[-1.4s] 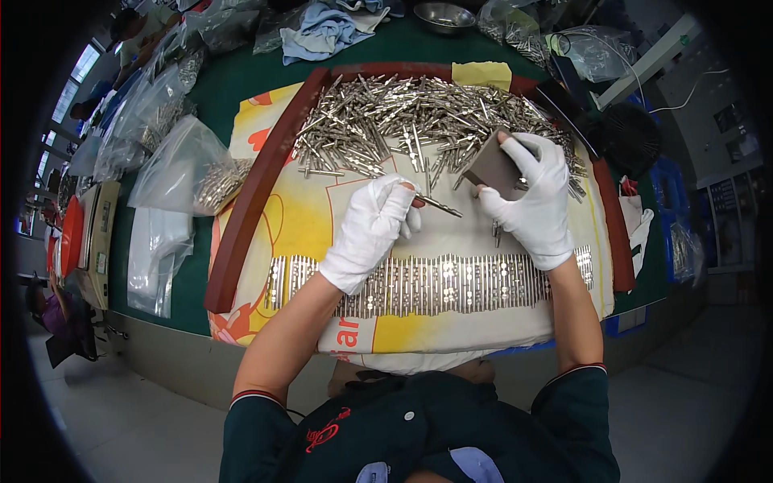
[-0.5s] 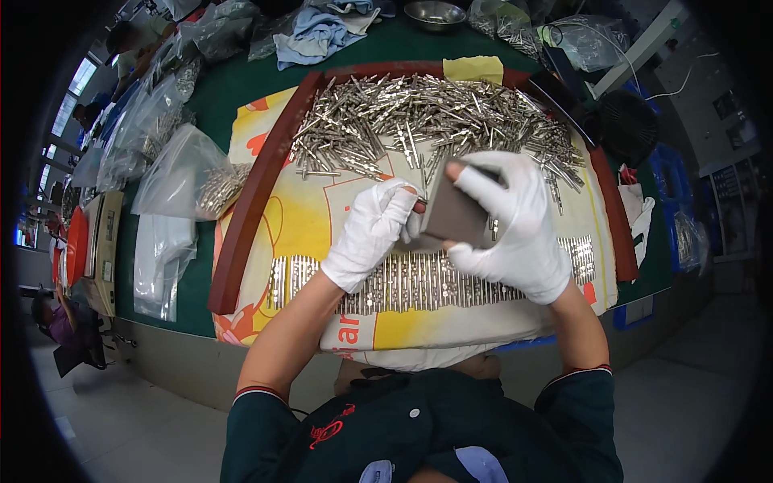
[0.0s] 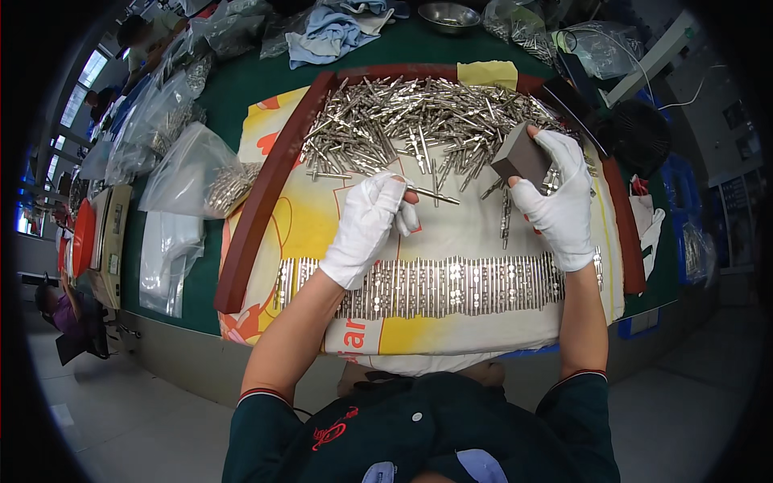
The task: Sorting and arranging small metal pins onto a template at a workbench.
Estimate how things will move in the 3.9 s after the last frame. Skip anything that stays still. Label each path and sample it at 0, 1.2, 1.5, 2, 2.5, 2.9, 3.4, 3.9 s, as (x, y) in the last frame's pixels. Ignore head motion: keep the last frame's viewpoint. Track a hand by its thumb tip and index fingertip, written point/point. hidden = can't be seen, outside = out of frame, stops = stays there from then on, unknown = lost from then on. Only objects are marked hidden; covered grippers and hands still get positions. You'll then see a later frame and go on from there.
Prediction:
dark gray sanding block: (522, 158) (525, 163) (522, 165) (515, 170) (466, 210) (530, 163) (530, 162) (510, 175)
silver metal pin: (431, 194) (426, 188) (424, 190) (432, 194) (429, 208) (450, 207) stops
left hand: (395, 178)/(407, 192) (389, 172)/(401, 200) (390, 174)/(399, 203) (399, 179)/(405, 205) (418, 198)/(420, 219) (417, 199)/(423, 207) stops
right hand: (509, 182)/(528, 133) (511, 182)/(531, 141) (509, 185)/(528, 143) (504, 190)/(523, 145) (459, 244)/(460, 178) (519, 180)/(541, 136) (519, 180)/(540, 137) (498, 202)/(518, 148)

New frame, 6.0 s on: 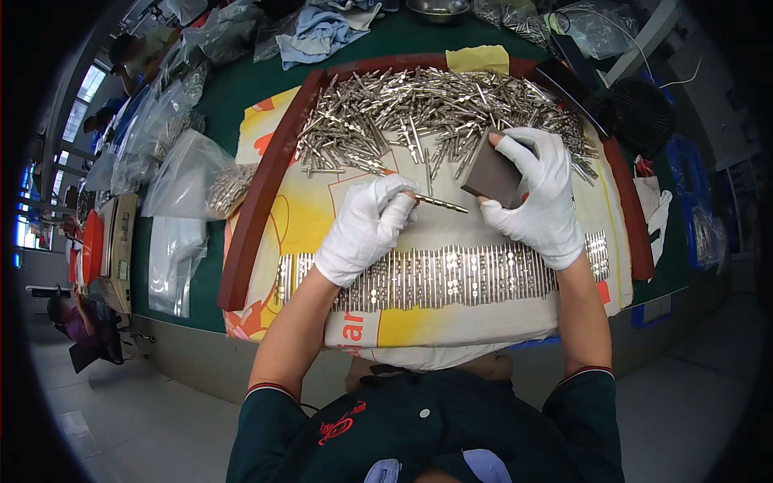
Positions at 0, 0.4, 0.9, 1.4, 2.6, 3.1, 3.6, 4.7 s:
dark gray sanding block: (493, 171) (494, 174) (462, 199) (460, 199) (486, 168) (474, 168) (480, 171) (493, 160)
silver metal pin: (440, 203) (438, 197) (426, 194) (414, 189) (415, 193) (422, 202) (414, 195) (413, 183)
left hand: (407, 196)/(410, 202) (407, 192)/(410, 198) (402, 181)/(412, 181) (385, 174)/(393, 166) (382, 177)/(388, 170) (390, 183)/(399, 177) (378, 175)/(386, 170) (378, 165)/(387, 162)
right hand: (484, 198)/(491, 141) (488, 207)/(495, 143) (459, 235)/(457, 168) (452, 235)/(457, 165) (473, 193)/(493, 137) (457, 202)/(473, 140) (468, 200)/(486, 140) (483, 187)/(502, 132)

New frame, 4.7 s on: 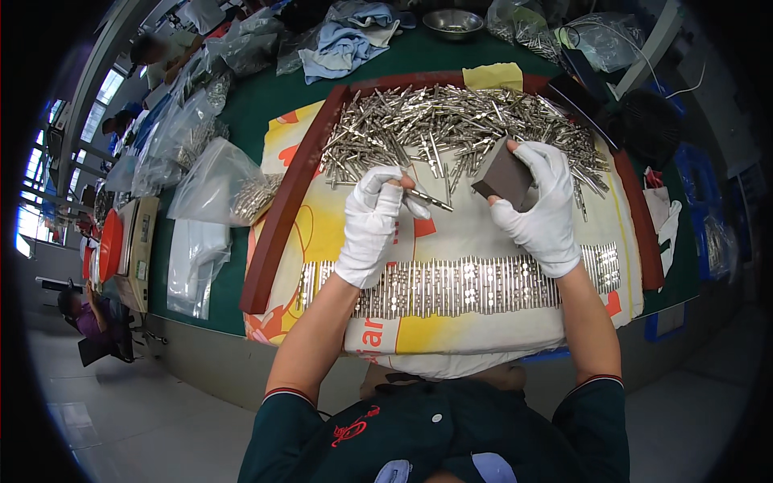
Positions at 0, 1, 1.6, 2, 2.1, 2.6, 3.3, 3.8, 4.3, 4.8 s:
dark gray sanding block: (502, 175) (606, 191) stops
silver metal pin: (428, 198) (446, 198) (449, 192) (452, 196) (455, 198) (467, 212) (465, 217) (466, 219) (292, 276) (301, 281)
left hand: (394, 181)/(403, 178) (408, 190)/(415, 185) (412, 196)/(422, 188) (426, 205)/(437, 193) (429, 209)/(440, 196) (449, 230)/(466, 237) (450, 232)/(471, 244) (451, 230)/(472, 243) (295, 299)/(292, 291) (298, 307)/(293, 298)
right hand: (493, 201)/(511, 149) (488, 202)/(496, 169) (473, 163)/(467, 197) (468, 168)/(473, 199) (469, 168)/(476, 198) (468, 166)/(484, 206) (464, 169)/(483, 209) (462, 175)/(480, 209) (452, 223)/(458, 222) (480, 201)/(482, 203)

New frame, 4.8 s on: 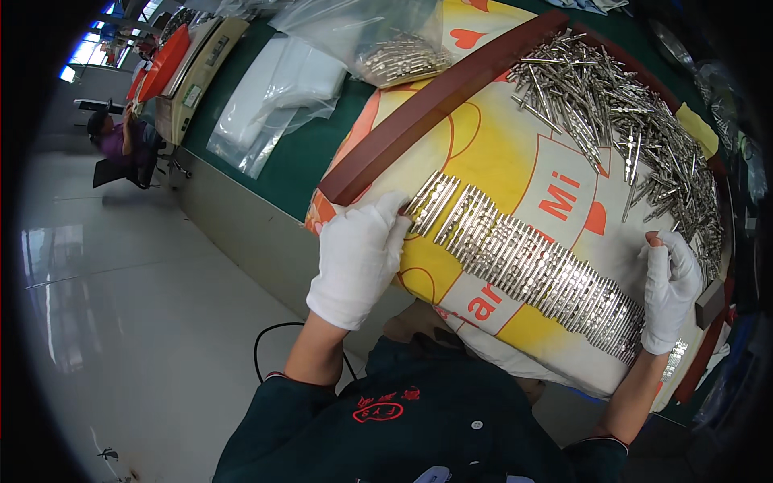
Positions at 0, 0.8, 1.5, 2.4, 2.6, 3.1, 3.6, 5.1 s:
left hand: (400, 220)/(400, 207) (418, 255)/(436, 235) (426, 284)/(436, 238) (417, 267)/(421, 225) (399, 253)/(401, 225) (431, 281)/(436, 257) (469, 325)/(472, 272) (458, 315)/(461, 264)
right hand: (649, 241)/(646, 242) (661, 239)/(655, 240) (660, 239)/(658, 239) (722, 270)/(724, 257) (721, 268)/(723, 255) (719, 261)/(720, 250) (714, 255)/(714, 244) (704, 248)/(705, 236)

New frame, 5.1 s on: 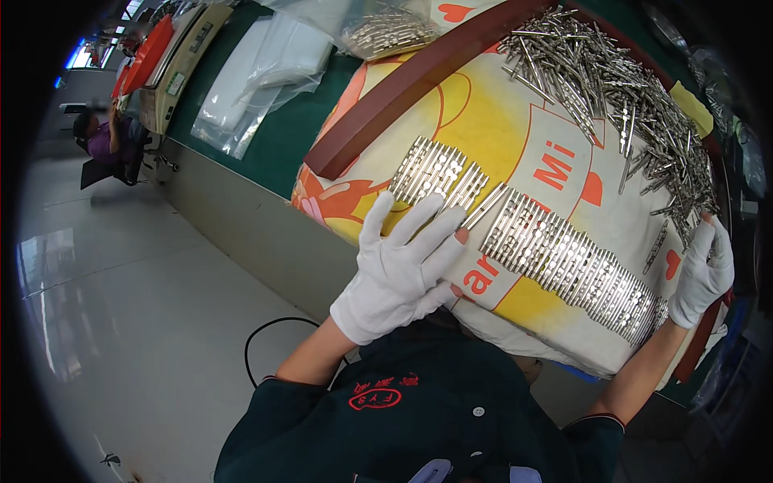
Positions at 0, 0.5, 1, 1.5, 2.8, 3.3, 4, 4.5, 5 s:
left hand: (453, 290)/(454, 237) (469, 290)/(467, 232) (446, 278)/(446, 231) (439, 274)/(439, 244) (478, 310)/(480, 248) (471, 299)/(472, 239) (482, 306)/(483, 241) stops
right hand: (701, 225)/(702, 212) (700, 222)/(701, 210) (697, 221)/(698, 210) (696, 217)/(699, 207) (693, 215)/(696, 208) stops

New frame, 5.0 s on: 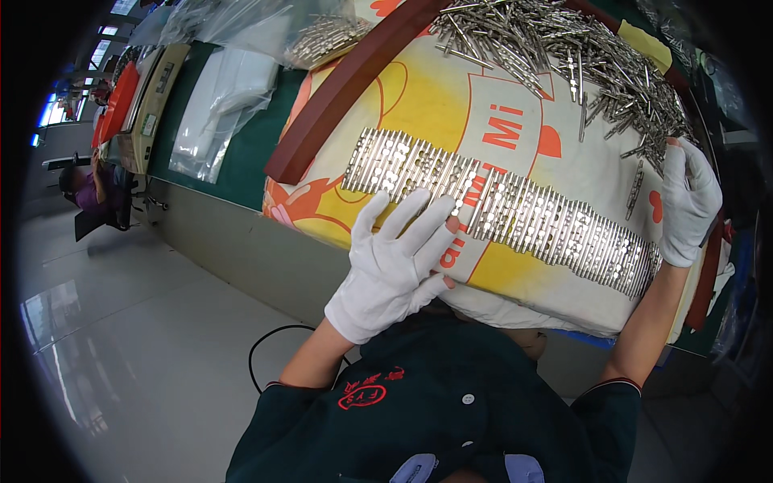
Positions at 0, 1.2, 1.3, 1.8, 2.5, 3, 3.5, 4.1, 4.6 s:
row of silver metal pins: (505, 208) (511, 208) (510, 207) (509, 208) (505, 206) (508, 206) (507, 208) (531, 217) (522, 212)
left hand: (455, 280)/(447, 218) (498, 313)/(508, 248) (494, 311)/(504, 245) (484, 305)/(487, 240) (468, 294)/(474, 232) (485, 299)/(485, 231) (467, 288)/(474, 226) (443, 227)/(433, 181) (434, 215)/(431, 179)
right hand: (665, 143)/(667, 137) (660, 145)/(664, 137) (660, 145)/(663, 136) (660, 144)/(663, 137) (659, 142)/(662, 138) (658, 143)/(662, 138) (653, 144)/(658, 141) (515, 286)/(528, 246) (492, 287)/(493, 239)

